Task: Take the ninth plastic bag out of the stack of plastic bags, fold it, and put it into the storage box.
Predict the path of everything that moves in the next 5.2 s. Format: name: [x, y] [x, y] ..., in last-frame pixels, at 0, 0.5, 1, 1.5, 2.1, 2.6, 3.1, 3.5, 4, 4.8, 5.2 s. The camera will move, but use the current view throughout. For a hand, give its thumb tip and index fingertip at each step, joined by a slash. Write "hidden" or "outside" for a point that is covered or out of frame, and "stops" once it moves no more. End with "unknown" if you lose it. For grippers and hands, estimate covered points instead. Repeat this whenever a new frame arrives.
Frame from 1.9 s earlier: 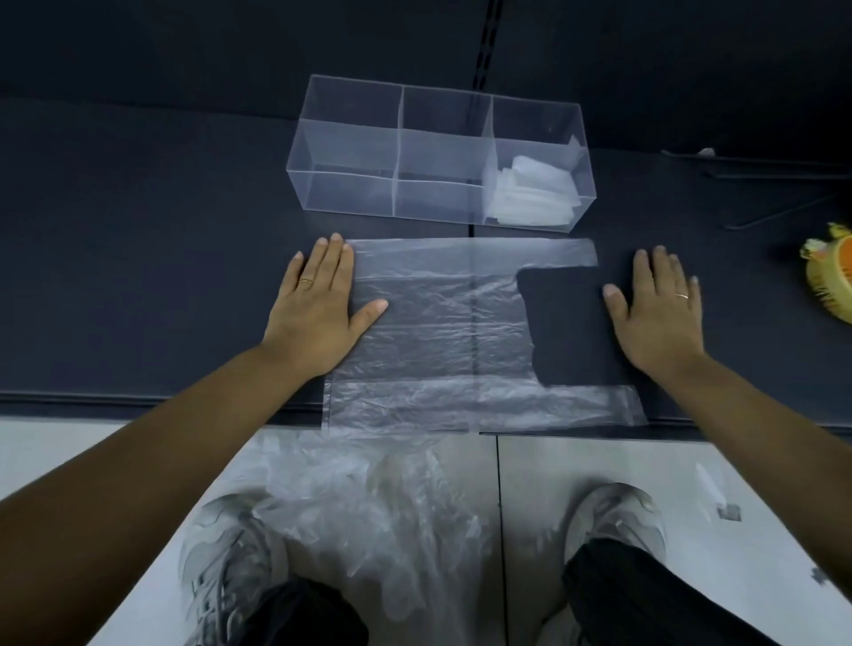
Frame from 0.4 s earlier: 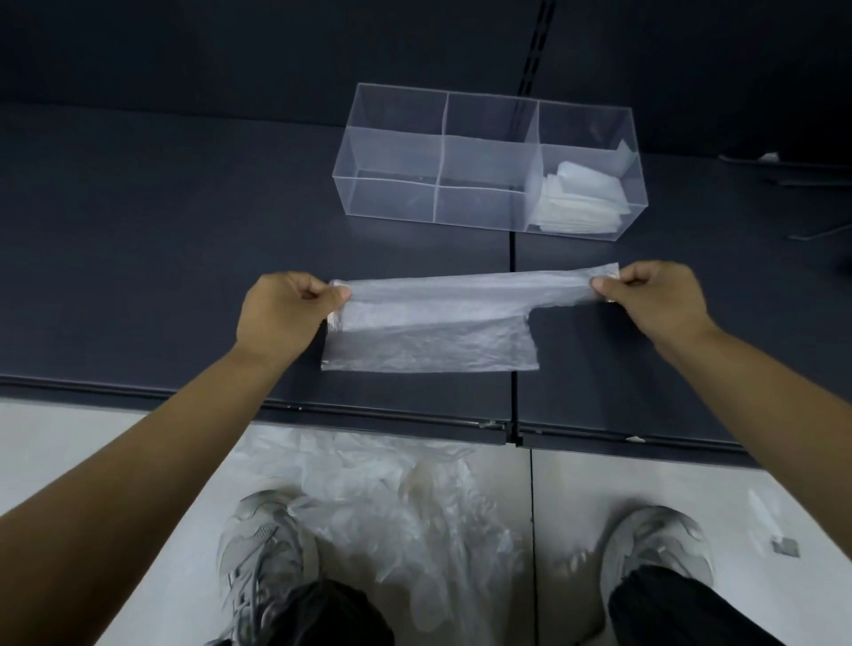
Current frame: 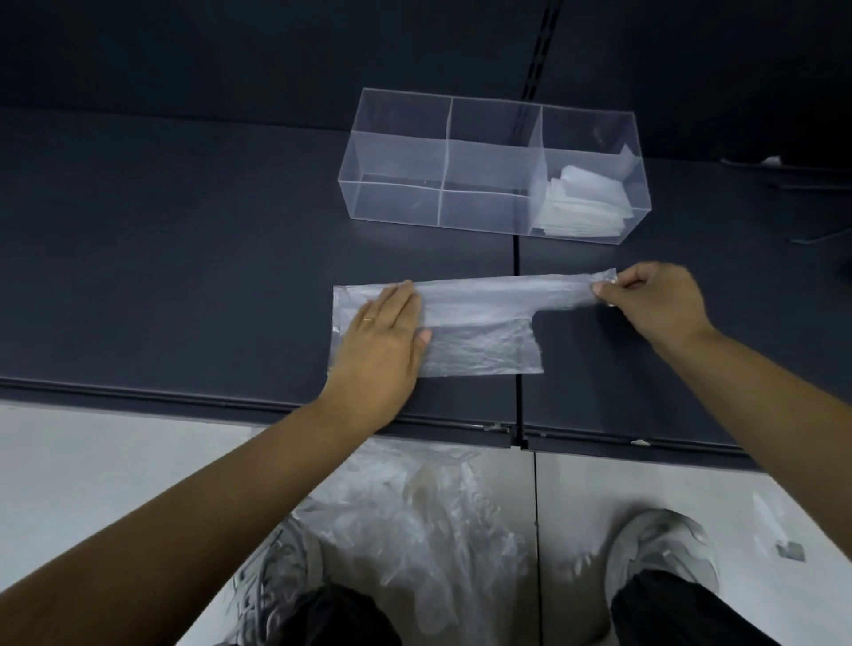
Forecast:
translucent plastic bag: [450, 324] [438, 321] [447, 325] [452, 321] [456, 337] [452, 323] [464, 324] [487, 315] [478, 327] [483, 386] [493, 331]
left hand: [426, 327]/[414, 285] [437, 357]/[409, 295] [424, 383]/[395, 312] [433, 383]/[424, 329] [406, 391]/[420, 364] [331, 326]/[339, 326] [397, 351]/[372, 312] [434, 407]/[409, 346] [431, 406]/[408, 344] [601, 475]/[595, 382] [515, 339]/[548, 350]
right hand: [592, 286]/[608, 293] [452, 327]/[459, 272] [540, 342]/[548, 305] [531, 350]/[534, 361] [504, 363]/[499, 363] [538, 319]/[537, 330] [515, 320]/[513, 297] [436, 393]/[435, 327] [602, 315]/[599, 290] [626, 462]/[615, 449] [560, 304]/[496, 362]

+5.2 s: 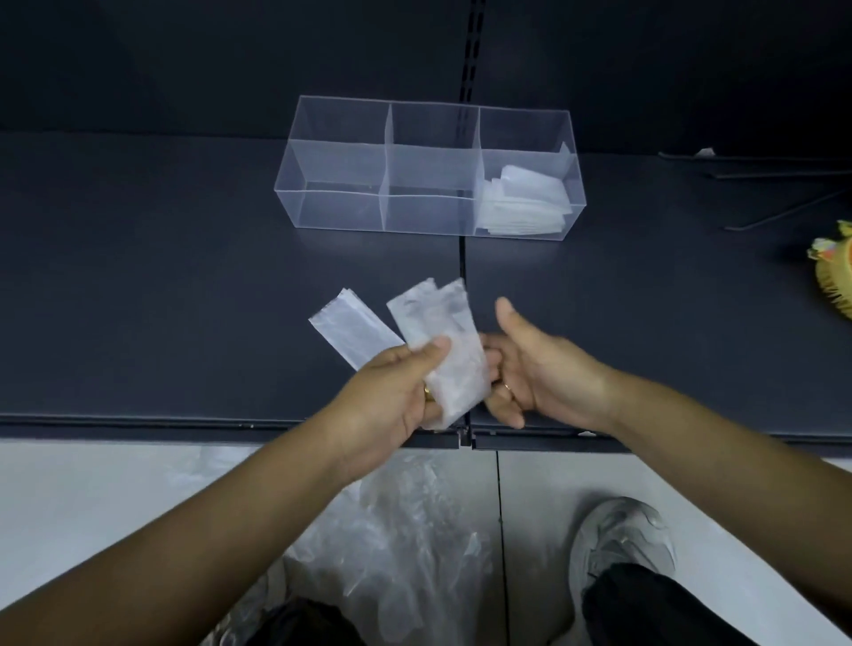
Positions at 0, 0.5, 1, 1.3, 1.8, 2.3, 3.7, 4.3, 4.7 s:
translucent plastic bag: [437, 333] [399, 364] [374, 345] [394, 353] [385, 337] [388, 340] [393, 350] [533, 179] [511, 183]
left hand: [451, 341]/[486, 349] [358, 318]/[380, 320] [447, 420]/[436, 364] [402, 409]/[409, 372] [369, 350]/[378, 373] [384, 356]/[365, 308] [394, 340]/[396, 314] [402, 345]/[396, 333] [402, 361]/[394, 341]
right hand: [492, 303]/[436, 364] [452, 388]/[449, 374] [444, 386]/[451, 367] [448, 370]/[447, 364] [410, 351]/[413, 351] [400, 344]/[405, 341] [403, 346]/[406, 312] [553, 173]/[559, 181] [517, 179]/[522, 195]

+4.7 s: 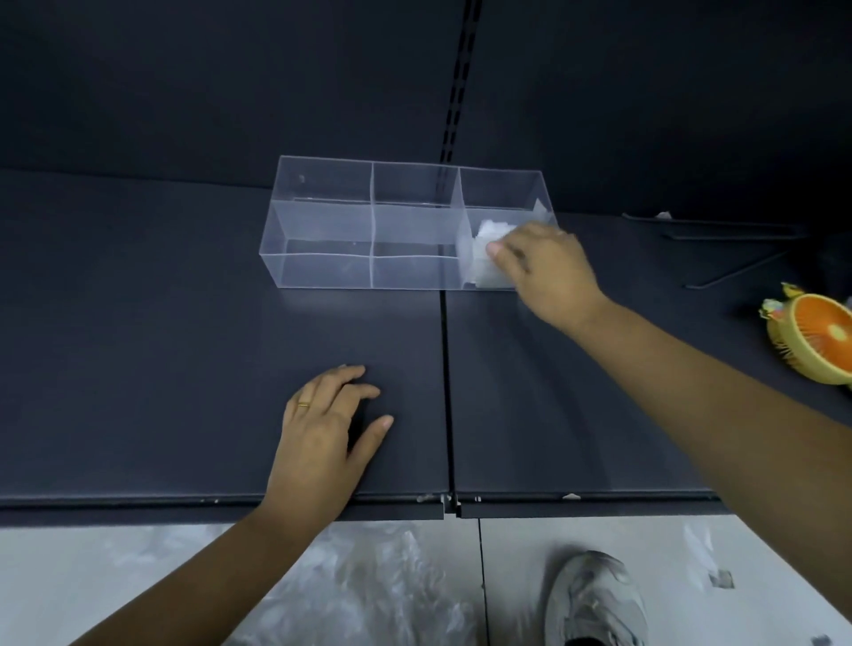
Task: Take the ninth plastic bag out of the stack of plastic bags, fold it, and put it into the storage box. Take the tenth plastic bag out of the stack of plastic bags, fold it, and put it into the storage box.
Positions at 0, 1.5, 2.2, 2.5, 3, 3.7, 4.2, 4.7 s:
translucent plastic bag: [491, 244] [515, 242] stops
translucent plastic bag: hidden [444, 609] [436, 382] [438, 403] [400, 437] [407, 407] [369, 432] [391, 423]
left hand: [383, 422]/[374, 400] [336, 477]/[383, 436] [278, 379]/[248, 355] [409, 394]/[394, 364] [261, 372]/[263, 403] [199, 399]/[200, 427] [223, 376]/[209, 403] [307, 329]/[296, 378]
right hand: [497, 241]/[501, 254] [443, 484]/[459, 509] [533, 330]/[537, 343] [509, 322]/[521, 349] [559, 285]/[512, 312] [493, 345]/[504, 337] [504, 342]/[495, 387] [506, 332]/[501, 337]

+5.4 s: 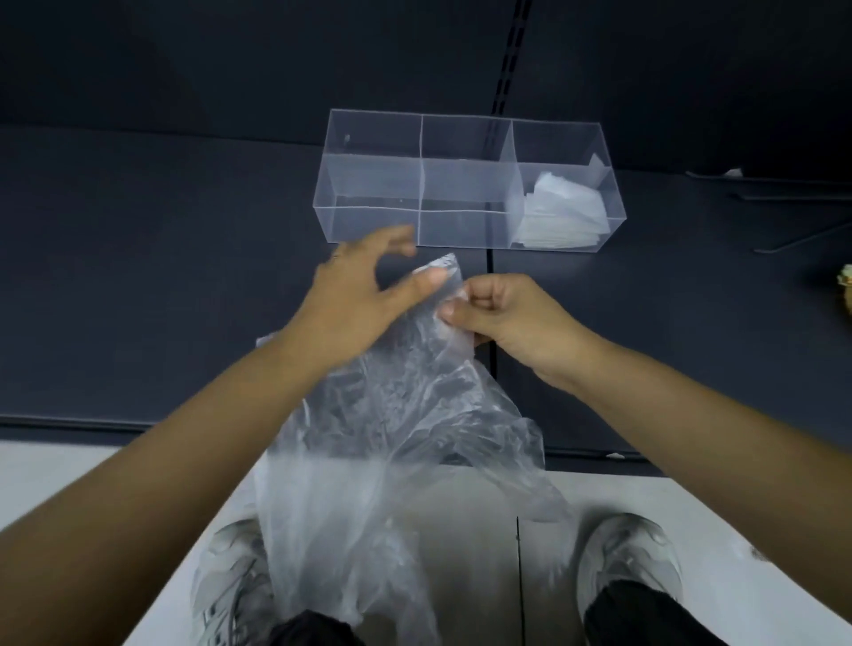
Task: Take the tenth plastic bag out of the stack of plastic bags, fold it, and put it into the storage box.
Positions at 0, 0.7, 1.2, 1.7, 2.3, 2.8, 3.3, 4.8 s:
translucent plastic bag: [399, 406] [356, 383] [380, 368] [413, 355] [415, 357] [446, 350] [437, 363] [432, 366]
left hand: [446, 270]/[419, 236] [297, 258]/[304, 269] [287, 264]/[288, 272] [292, 262]/[301, 282] [307, 405]/[308, 402] [329, 416]/[334, 429] [341, 432]/[345, 459] [365, 423]/[342, 360]
right hand: [438, 312]/[438, 320] [487, 371]/[478, 342] [551, 312]/[561, 325] [580, 302]/[575, 302] [578, 437]/[599, 450] [621, 416]/[631, 365] [658, 420]/[664, 401] [588, 407]/[615, 353]

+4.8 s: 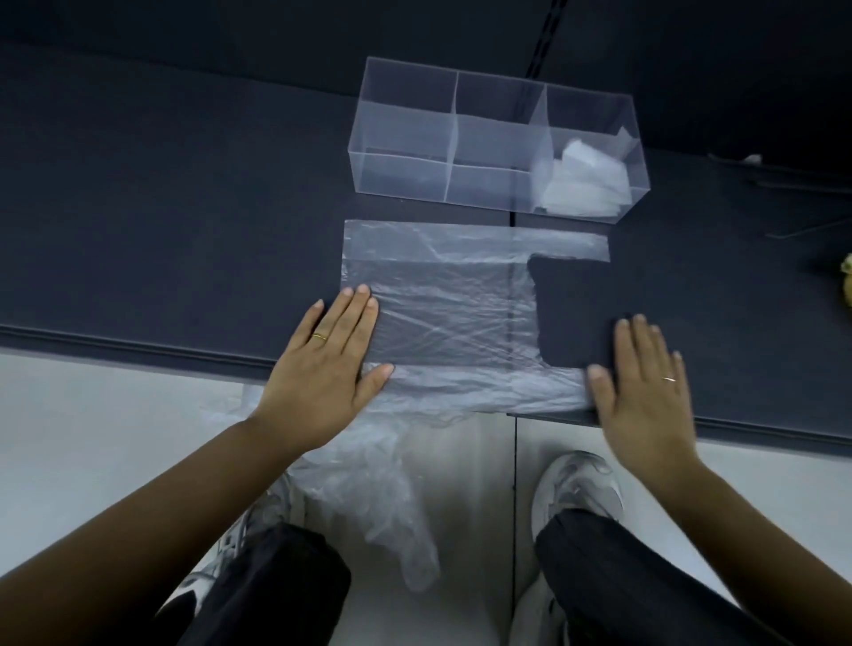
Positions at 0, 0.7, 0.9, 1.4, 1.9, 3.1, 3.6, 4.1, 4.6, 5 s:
translucent plastic bag: [453, 317] [432, 316] [418, 305] [430, 295] [431, 291] [424, 290] [424, 290] [425, 281] [433, 279] [447, 271]
left hand: [387, 363]/[366, 305] [372, 381]/[375, 377] [325, 364]/[344, 362] [333, 257]/[326, 272] [370, 278]/[369, 248] [420, 363]/[412, 289] [378, 331]/[391, 313] [324, 290]/[335, 295] [400, 314]/[382, 268] [404, 340]/[383, 278]
right hand: [597, 364]/[626, 319] [467, 383]/[463, 371] [565, 373]/[554, 364] [572, 270]/[574, 278] [564, 263]/[581, 276] [484, 333]/[488, 329] [434, 368]/[440, 276] [487, 281]/[484, 292] [480, 264]/[492, 278] [408, 319]/[398, 268]

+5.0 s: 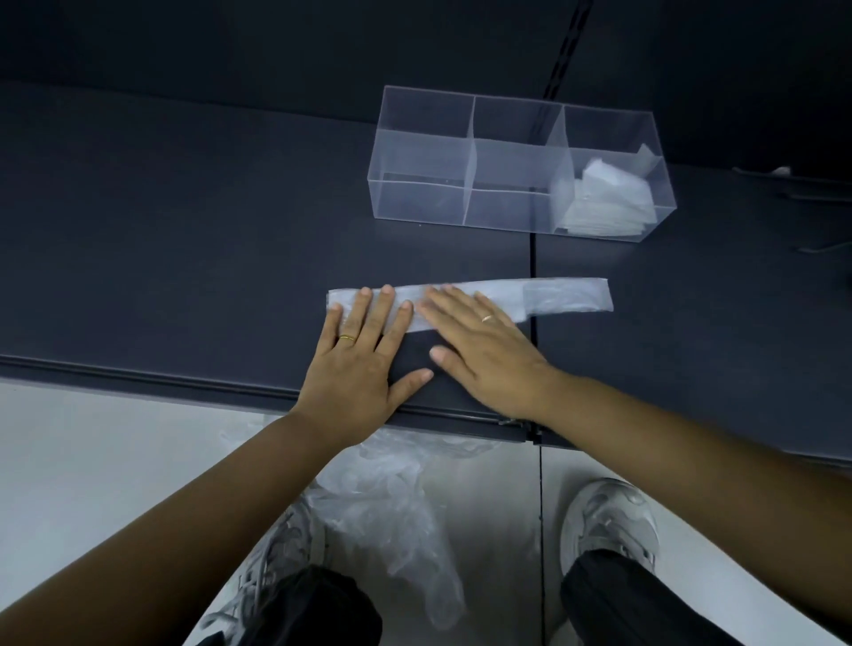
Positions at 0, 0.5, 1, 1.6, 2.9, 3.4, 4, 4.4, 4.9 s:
translucent plastic bag: [469, 296] [469, 305] [473, 311] [469, 348] [439, 351] [436, 346] [437, 331] [428, 327] [430, 323]
left hand: [427, 368]/[403, 304] [427, 366]/[402, 303] [429, 361]/[406, 297] [561, 370]/[588, 362] [459, 416]/[480, 428] [489, 446]/[470, 374] [430, 330]/[430, 356] [383, 302]/[390, 296] [435, 354]/[407, 291]
right hand: [430, 346]/[419, 293] [576, 309]/[583, 268] [606, 317]/[611, 319] [618, 293]/[556, 305] [495, 374]/[496, 359] [498, 359]/[498, 359] [459, 354]/[457, 344] [445, 323]/[453, 327] [436, 339]/[459, 318]

